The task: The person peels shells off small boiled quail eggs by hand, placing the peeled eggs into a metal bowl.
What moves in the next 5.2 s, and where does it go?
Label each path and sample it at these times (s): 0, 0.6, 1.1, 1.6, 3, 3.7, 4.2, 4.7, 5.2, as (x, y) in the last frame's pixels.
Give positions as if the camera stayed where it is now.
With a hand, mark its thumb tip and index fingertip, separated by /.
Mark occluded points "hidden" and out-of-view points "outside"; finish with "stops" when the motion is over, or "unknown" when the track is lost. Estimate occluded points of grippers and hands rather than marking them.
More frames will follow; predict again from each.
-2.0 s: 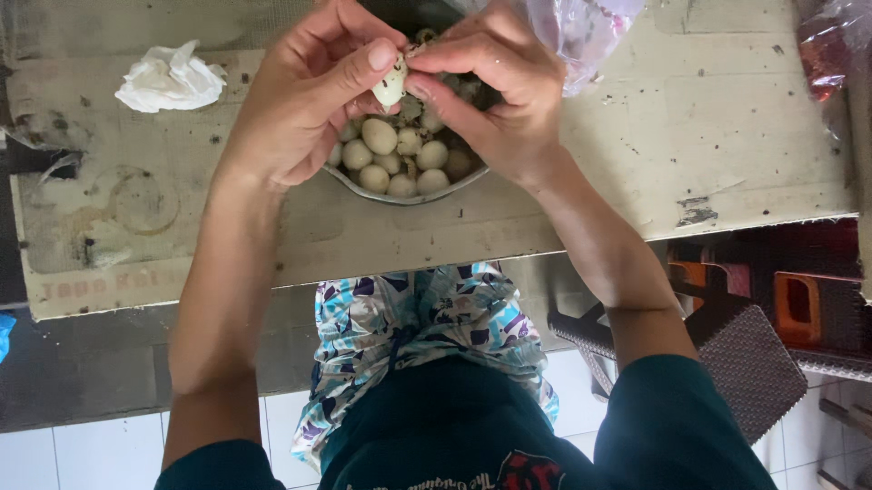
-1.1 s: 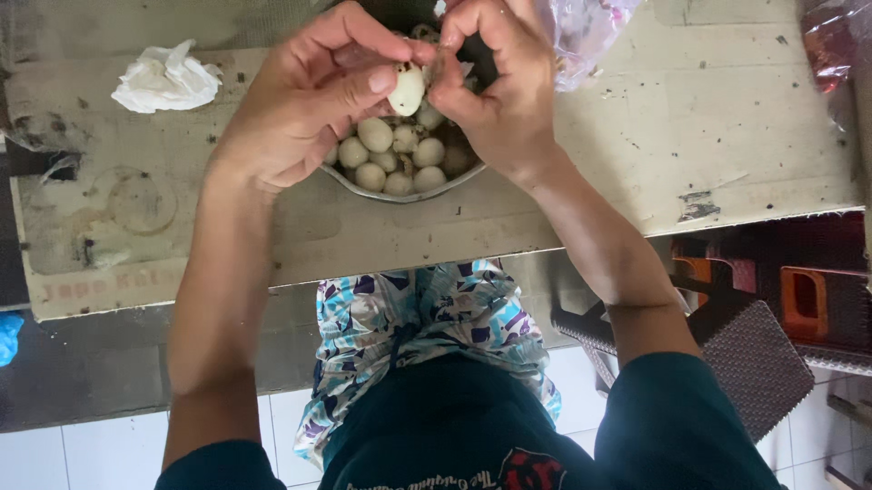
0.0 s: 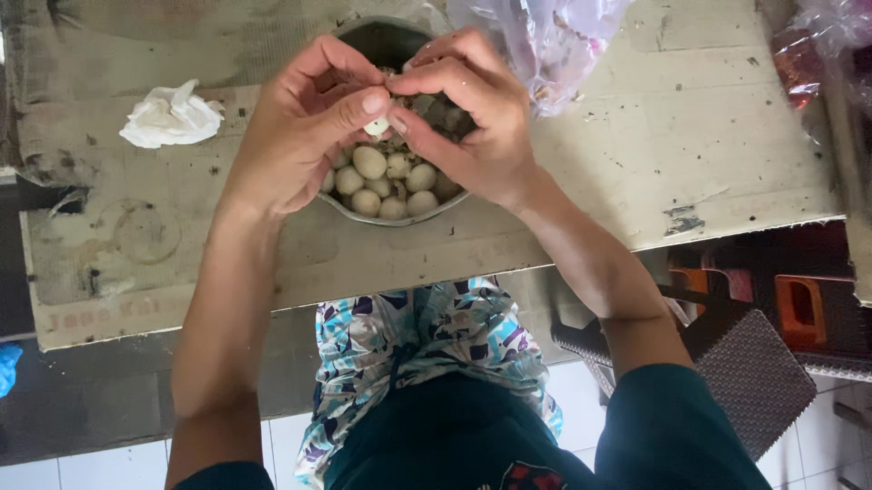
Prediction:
left hand: (378, 99)/(373, 86) (371, 85)/(373, 88) (389, 101)/(373, 104) (392, 99)/(380, 102) (393, 101)/(384, 101) (395, 102)/(384, 99) (379, 82)/(384, 90) (377, 81)/(380, 74) (382, 87)/(387, 83)
right hand: (391, 101)/(394, 88) (387, 105)/(395, 90) (397, 103)/(405, 108) (407, 108)/(405, 101) (410, 101)/(404, 100) (414, 103)/(405, 102) (411, 96)/(402, 95) (405, 91)/(405, 87) (405, 87)/(409, 89)

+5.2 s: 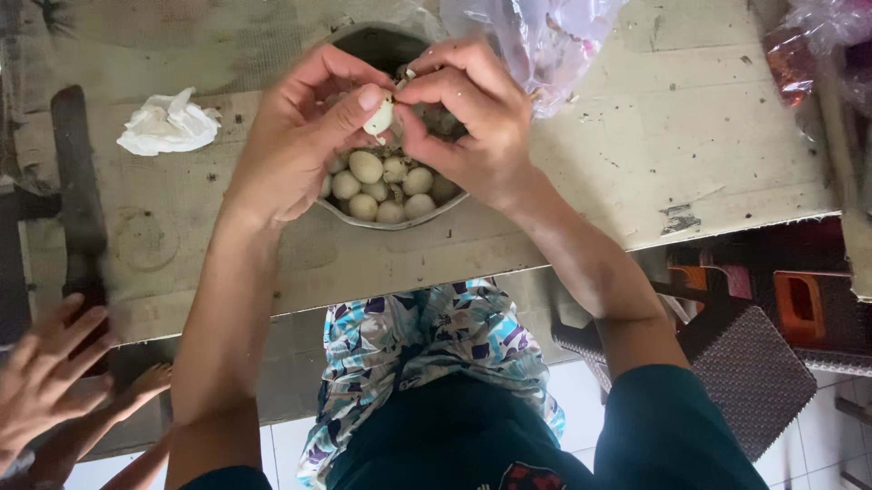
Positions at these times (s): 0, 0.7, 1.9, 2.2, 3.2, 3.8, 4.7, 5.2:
small quail egg: (379, 113) (392, 127) (382, 114) (372, 110) (382, 100) (381, 110) (380, 106) (376, 101)
left hand: (376, 94)/(381, 89) (392, 112)/(389, 107) (377, 96)/(380, 80) (361, 84)/(379, 79) (392, 122)/(388, 73) (396, 134)/(389, 65) (399, 128)/(385, 56) (383, 114)/(381, 52)
right hand: (399, 93)/(403, 95) (405, 101)/(416, 105) (411, 95)/(405, 97) (417, 85)/(410, 81) (420, 97)/(420, 105) (423, 83)/(430, 92) (408, 79)/(418, 87) (414, 86)/(421, 90)

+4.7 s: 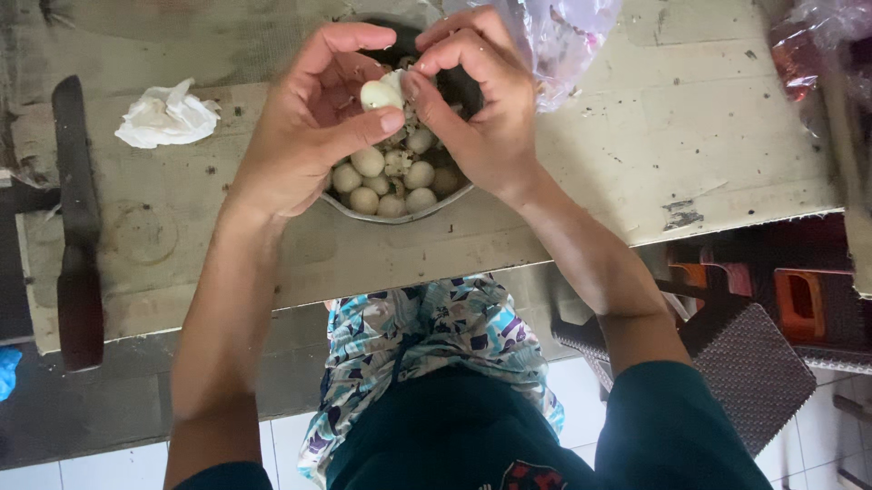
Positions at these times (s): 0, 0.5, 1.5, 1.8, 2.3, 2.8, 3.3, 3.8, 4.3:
small quail egg: (381, 97) (378, 91) (374, 77) (381, 84) (388, 81) (382, 80) (385, 83) (385, 94) (386, 85)
left hand: (401, 119)/(387, 45) (385, 105)/(383, 41) (365, 79)/(380, 50) (387, 113)/(365, 29) (384, 100)/(380, 35) (390, 100)/(385, 61) (385, 98)/(393, 56) (396, 109)/(390, 42) (384, 97)/(396, 53)
right hand: (410, 69)/(421, 77) (416, 76)/(424, 80) (430, 65)/(436, 54) (404, 87)/(404, 69) (397, 91)/(406, 75) (409, 79)/(411, 65) (418, 78)/(410, 71) (413, 74)/(419, 80) (427, 59)/(435, 78)

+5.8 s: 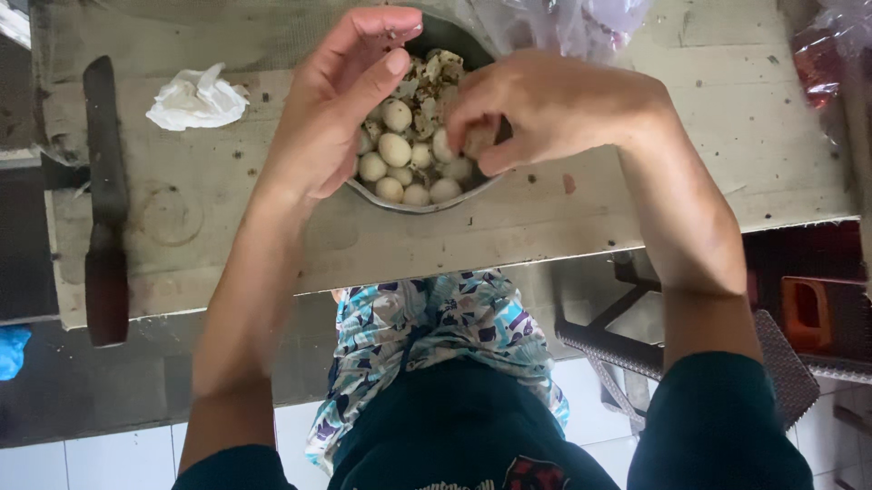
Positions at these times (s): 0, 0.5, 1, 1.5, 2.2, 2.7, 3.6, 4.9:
small quail egg: hidden (484, 145) (449, 55) (426, 53) (480, 155) (433, 48) (406, 61) (417, 65)
left hand: (402, 56)/(410, 27) (395, 54)/(398, 17) (393, 54)/(418, 20) (425, 85)/(420, 35) (396, 60)/(381, 5) (410, 76)/(423, 9) (418, 85)/(406, 39) (411, 78)/(409, 43)
right hand: (482, 165)/(466, 156) (477, 171)/(480, 181) (455, 65)/(438, 28) (443, 61)/(452, 16) (467, 186)/(474, 182) (450, 34)/(446, 10) (430, 64)/(435, 71) (433, 68)/(437, 37)

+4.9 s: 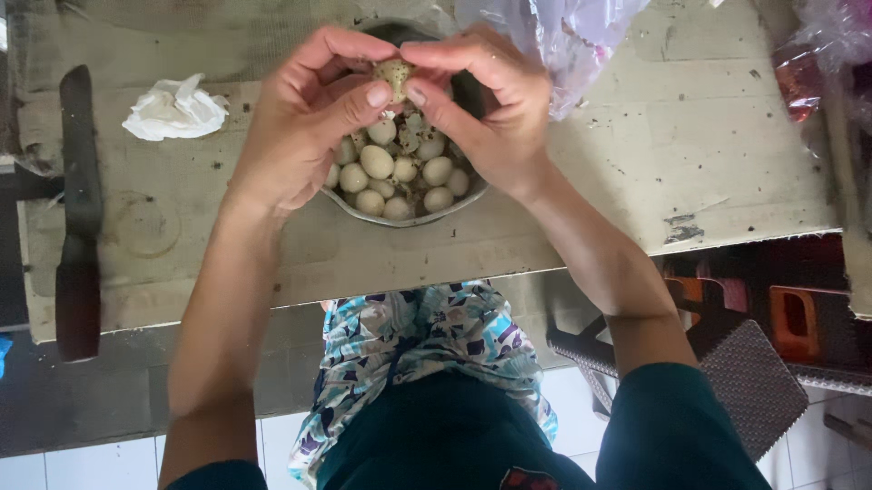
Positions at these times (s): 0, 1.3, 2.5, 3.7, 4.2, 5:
small quail egg: (394, 80) (384, 93) (397, 95) (393, 92) (385, 103) (394, 104)
left hand: (388, 94)/(386, 59) (377, 73)/(374, 74) (385, 96)/(392, 64) (375, 84)/(388, 62) (378, 85)/(395, 72) (382, 95)/(394, 71)
right hand: (411, 83)/(413, 53) (400, 94)/(391, 76) (418, 91)/(415, 74) (426, 86)/(423, 79) (391, 109)/(393, 81) (423, 92)/(410, 81)

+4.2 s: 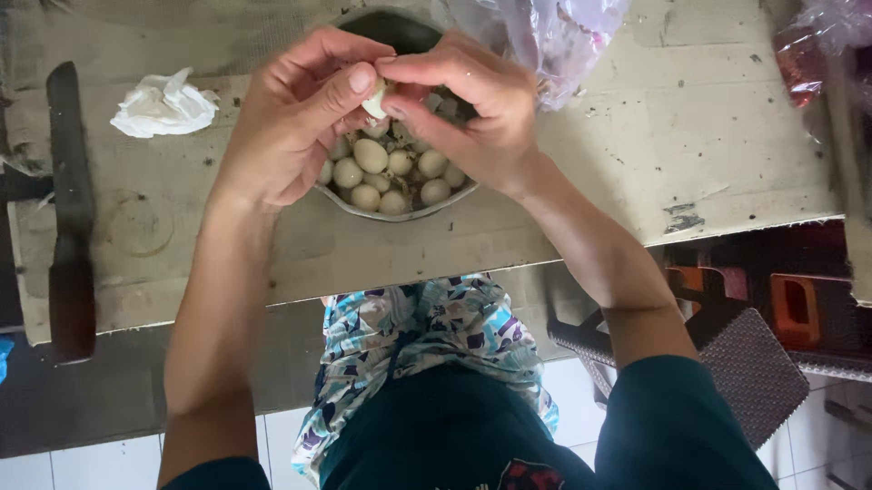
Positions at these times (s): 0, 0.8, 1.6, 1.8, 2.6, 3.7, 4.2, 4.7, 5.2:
small quail egg: (376, 94) (386, 94) (380, 87) (377, 77) (360, 73) (372, 97) (372, 102) (378, 98) (375, 90)
left hand: (368, 75)/(386, 61) (373, 85)/(385, 60) (371, 78)/(373, 49) (358, 69)/(371, 41) (344, 53)/(358, 24) (371, 76)/(375, 76) (375, 78)/(370, 82) (374, 78)/(380, 75) (373, 70)/(380, 67)
right hand: (383, 100)/(383, 70) (415, 81)/(401, 70) (401, 75)/(391, 64) (415, 65)/(404, 56) (404, 64)/(404, 54) (386, 94)/(388, 73) (396, 77)/(390, 84) (420, 77)/(409, 76) (389, 89)/(391, 68)

